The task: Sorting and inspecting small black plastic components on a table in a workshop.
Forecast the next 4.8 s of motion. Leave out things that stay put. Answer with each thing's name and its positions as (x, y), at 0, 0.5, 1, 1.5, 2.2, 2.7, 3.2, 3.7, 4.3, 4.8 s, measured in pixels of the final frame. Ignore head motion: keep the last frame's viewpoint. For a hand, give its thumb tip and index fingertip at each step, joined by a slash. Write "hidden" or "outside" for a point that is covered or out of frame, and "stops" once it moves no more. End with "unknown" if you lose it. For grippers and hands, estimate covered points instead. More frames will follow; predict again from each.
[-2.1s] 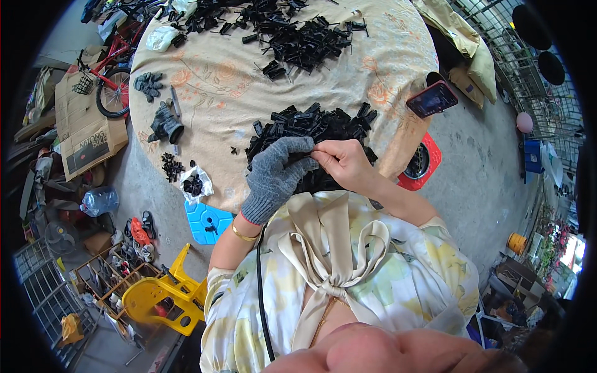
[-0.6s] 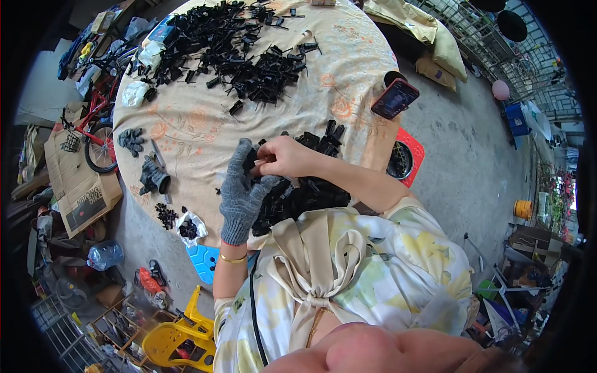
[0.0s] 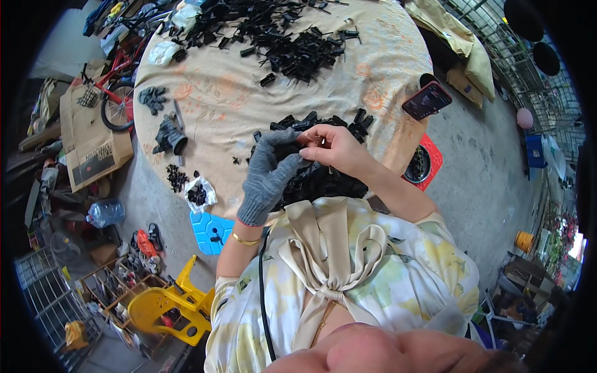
small metal trimming blade: (302, 145) (298, 145) (297, 155) (297, 155) (311, 145) (319, 161) (307, 163) (305, 162) (301, 156) (301, 155)
small black plastic part: (287, 149) (289, 154) (286, 156) (287, 162) (305, 155) (310, 177) (295, 158) (291, 163) (286, 161) (287, 155)
left hand: (299, 159)/(291, 137) (303, 165)/(289, 135) (299, 162)/(290, 139) (297, 164)/(292, 149) (301, 169)/(295, 137) (299, 182)/(305, 170) (302, 166)/(294, 155) (304, 170)/(296, 153) (301, 163)/(292, 150) (304, 162)/(295, 145)
right hand: (302, 153)/(299, 144) (297, 154)/(296, 148) (306, 154)/(300, 155) (304, 158)/(299, 159) (305, 161)/(309, 152) (318, 171)/(313, 161) (317, 161)/(313, 161) (314, 162)/(310, 164) (306, 156)/(304, 161) (309, 156)/(306, 157)

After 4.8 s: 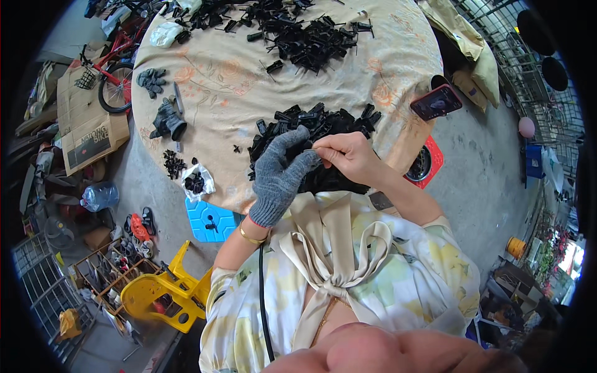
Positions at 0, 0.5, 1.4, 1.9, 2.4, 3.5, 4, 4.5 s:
small metal trimming blade: (309, 150) (303, 152) (326, 85) (316, 113) (303, 150) (303, 153) (329, 79) (321, 81)
small black plastic part: hidden hidden hidden (325, 61) (294, 149) (295, 159) hidden hidden
left hand: (311, 157)/(302, 139) (306, 160)/(300, 141) (292, 164)/(295, 150) (288, 156)/(290, 137) (300, 156)/(297, 137) (302, 164)/(299, 147) (302, 170)/(309, 145) (288, 162)/(282, 139)
right hand: (317, 151)/(314, 152) (312, 151)/(310, 158) (326, 90)/(328, 90) (326, 67)/(329, 64) (313, 150)/(311, 155) (311, 156)/(308, 160) (323, 86)/(327, 80) (324, 87)/(325, 82)

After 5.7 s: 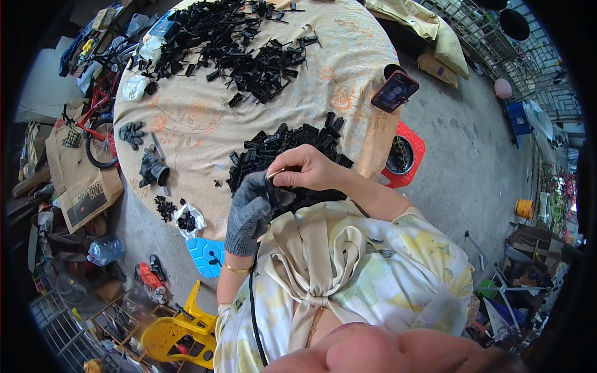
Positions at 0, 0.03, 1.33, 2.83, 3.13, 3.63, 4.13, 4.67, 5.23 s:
small metal trimming blade: (274, 174) (273, 176) (278, 167) (275, 175) hidden hidden hidden (290, 137) (278, 184)
small black plastic part: (272, 191) (273, 193) (263, 173) (265, 183) hidden hidden hidden hidden hidden
small black plastic part: hidden hidden hidden hidden hidden hidden (285, 97) (281, 131) (269, 169)
left hand: (261, 200)/(266, 175) (265, 200)/(269, 179) (262, 180)/(248, 160) (275, 186)/(268, 172) (267, 180)/(262, 168) (271, 193)/(260, 171) (267, 188)/(252, 166) (275, 189)/(262, 166) (259, 184)/(261, 153)
right hand: (275, 182)/(270, 178) (275, 185)/(270, 181) (280, 176)/(278, 170) (278, 180)/(274, 182) (278, 157)/(280, 153) (290, 91)/(288, 89) (293, 106)/(295, 104) (291, 146)/(292, 145) (282, 189)/(282, 182)

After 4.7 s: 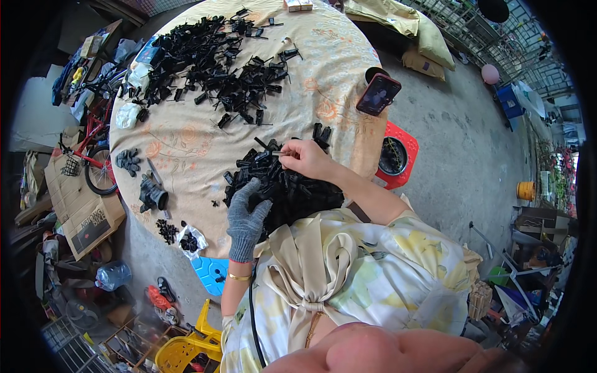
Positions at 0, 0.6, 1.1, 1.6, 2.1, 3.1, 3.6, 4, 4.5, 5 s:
small metal trimming blade: (279, 153) (270, 199) (273, 188) (269, 180) (272, 189) (272, 186) (275, 191) (278, 188) (280, 193) (275, 188)
small black plastic part: (270, 147) (260, 186) (246, 181) (260, 181) (265, 195) (262, 190) (266, 197) (262, 186) (270, 191) (266, 186)
left hand: (270, 204)/(255, 183) (250, 202)/(251, 171) (251, 193)/(240, 166) (270, 188)/(258, 174) (270, 197)/(263, 183) (274, 193)/(265, 178) (271, 196)/(268, 184) (260, 196)/(253, 177) (268, 203)/(260, 176) (278, 195)/(267, 174)
right hand: (281, 161)/(282, 160) (275, 204)/(274, 198) (280, 189)/(277, 184) (277, 181)/(274, 184) (275, 191)/(273, 196) (281, 186)/(276, 185) (281, 190)/(276, 191) (279, 199)/(278, 190) (278, 205)/(281, 192) (282, 186)/(278, 189)

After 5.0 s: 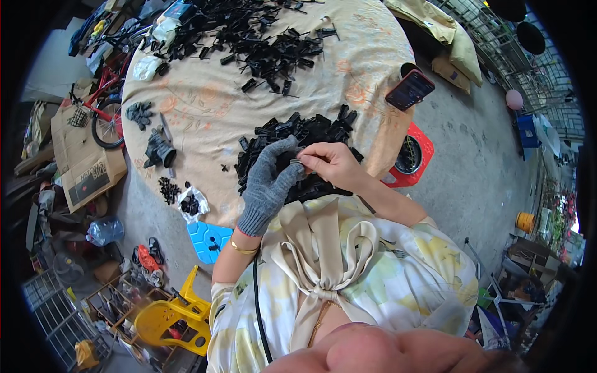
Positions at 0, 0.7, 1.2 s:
left hand: (298, 168)/(289, 145) (291, 168)/(288, 153) (282, 173)/(275, 151)
right hand: (303, 159)/(298, 162) (297, 163)/(292, 165) (323, 112)/(324, 108)

